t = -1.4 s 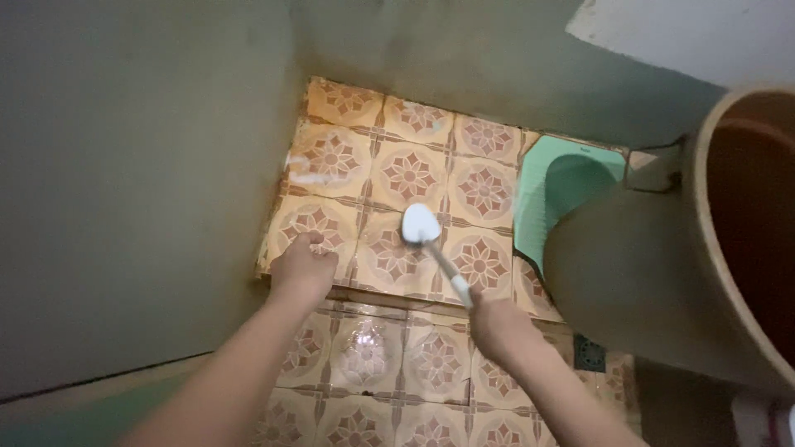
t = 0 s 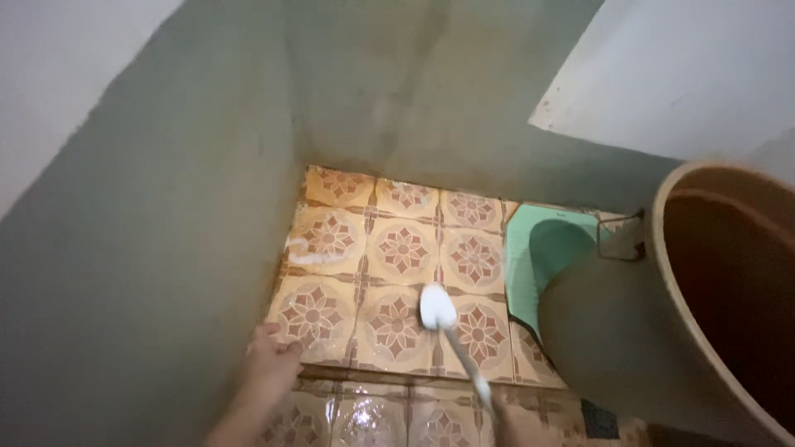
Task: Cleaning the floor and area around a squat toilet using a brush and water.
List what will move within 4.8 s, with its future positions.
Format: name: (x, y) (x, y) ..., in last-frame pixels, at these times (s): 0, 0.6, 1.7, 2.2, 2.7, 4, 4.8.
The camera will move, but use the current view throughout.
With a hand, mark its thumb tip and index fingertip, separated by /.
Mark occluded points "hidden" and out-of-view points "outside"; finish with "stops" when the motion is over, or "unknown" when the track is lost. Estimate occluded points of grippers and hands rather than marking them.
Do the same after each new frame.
white long-handled toilet brush: (453, 339) (445, 349) (375, 330) (434, 292) hidden (449, 255) (477, 241)
left hand: (293, 350)/(274, 337) (282, 361)/(259, 344) (266, 373)/(243, 363) (295, 380)/(272, 372) (318, 364)/(300, 352) (329, 330)/(309, 317) (316, 299)/(299, 288)
right hand: (496, 423)/(492, 401) (475, 374)/(473, 356) (406, 373)/(403, 352) (469, 355)/(466, 342) unknown

